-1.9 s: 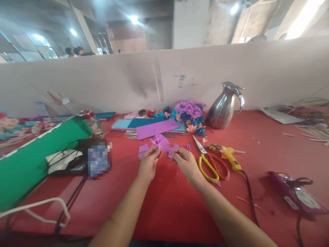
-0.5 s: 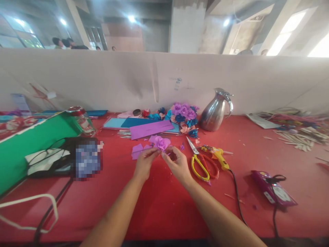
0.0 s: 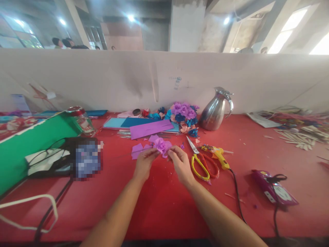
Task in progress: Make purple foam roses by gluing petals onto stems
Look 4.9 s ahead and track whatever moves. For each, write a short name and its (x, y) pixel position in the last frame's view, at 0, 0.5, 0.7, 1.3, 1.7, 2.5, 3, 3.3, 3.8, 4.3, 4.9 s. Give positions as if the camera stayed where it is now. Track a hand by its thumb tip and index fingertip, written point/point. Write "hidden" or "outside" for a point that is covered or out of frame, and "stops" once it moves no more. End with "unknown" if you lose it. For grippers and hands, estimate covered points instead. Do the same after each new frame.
purple foam rose on a stem: (161, 146) (163, 145) (163, 145) (161, 145) (162, 148) (164, 149) (156, 145) (152, 143) (156, 144) (164, 153) (167, 151)
left hand: (160, 152)/(161, 151) (162, 153)/(163, 151) (163, 153)/(163, 151) (161, 152)/(161, 152) (163, 153)/(163, 154) (165, 156)/(165, 152) (159, 151)/(158, 148) (155, 148)/(154, 149) (160, 151)/(160, 155) (161, 154)/(163, 153) (162, 154)/(164, 154)
right hand: (168, 152)/(167, 155) (165, 153)/(166, 155) (165, 153)/(167, 156) (168, 152)/(165, 157) (168, 151)/(167, 158) (172, 148)/(170, 152) (178, 145)/(174, 149) (173, 148)/(170, 153) (165, 153)/(165, 155) (169, 150)/(169, 156) (172, 149)/(171, 150)

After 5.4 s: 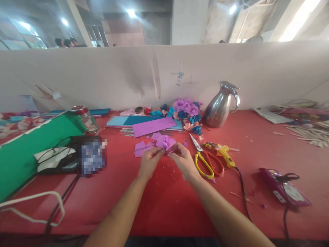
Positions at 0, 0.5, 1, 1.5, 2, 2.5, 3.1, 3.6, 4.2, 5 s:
left hand: (164, 151)/(167, 150) (165, 151)/(168, 150) (166, 152)/(169, 151) (162, 151)/(165, 150) (162, 151)/(164, 150) (159, 149)/(160, 149) (161, 151)/(165, 151) (163, 151)/(164, 147) stops

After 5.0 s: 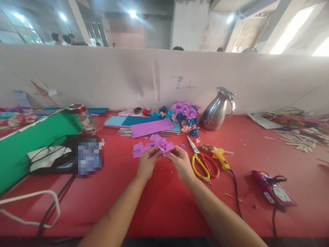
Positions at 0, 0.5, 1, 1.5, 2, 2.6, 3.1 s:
right hand: (166, 153)/(166, 152) (165, 153)/(168, 153) (166, 154)/(166, 153) (170, 149)/(168, 153) (177, 145)/(174, 148) (171, 150)/(169, 152) (181, 143)/(178, 145)

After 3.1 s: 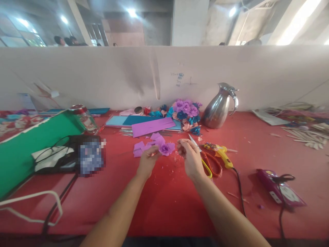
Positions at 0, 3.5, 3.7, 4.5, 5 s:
purple foam rose on a stem: (164, 149) (162, 146) (162, 146) (162, 144) (162, 142)
yellow hot glue gun: (222, 152) (182, 152) (183, 151) (223, 143) (224, 148)
left hand: (163, 152)/(164, 150) (159, 151)/(163, 151) (159, 151)/(163, 152) (158, 149)/(160, 151) (158, 147)/(159, 148)
right hand: (181, 141)/(178, 144) (182, 159)/(182, 154) (182, 159)/(183, 153) (216, 141)/(219, 146) (171, 150)/(170, 150)

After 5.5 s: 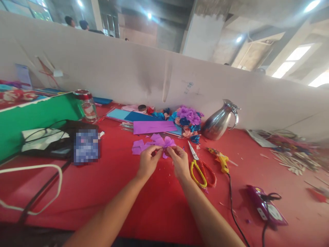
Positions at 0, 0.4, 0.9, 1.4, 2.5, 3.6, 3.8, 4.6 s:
purple foam rose on a stem: (168, 143) (168, 144) (170, 145) (166, 142) (169, 147) (167, 145) (167, 146) (163, 149)
right hand: (168, 148)/(167, 150) (169, 149)/(168, 150) (170, 148)/(169, 148) (170, 150)/(168, 148) (165, 153)/(164, 152) (165, 152)/(165, 155) (164, 153)/(164, 155) (164, 154)/(163, 158)

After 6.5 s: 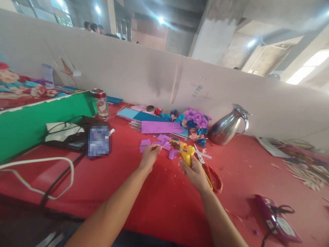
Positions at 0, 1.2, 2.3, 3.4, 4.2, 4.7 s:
yellow hot glue gun: (187, 152) (184, 153) hidden (240, 166) stops
left hand: (162, 147)/(161, 151) (162, 148)/(163, 152) (162, 144)/(163, 144) (172, 152)/(174, 154) (170, 148)/(170, 148) (172, 150)/(169, 148)

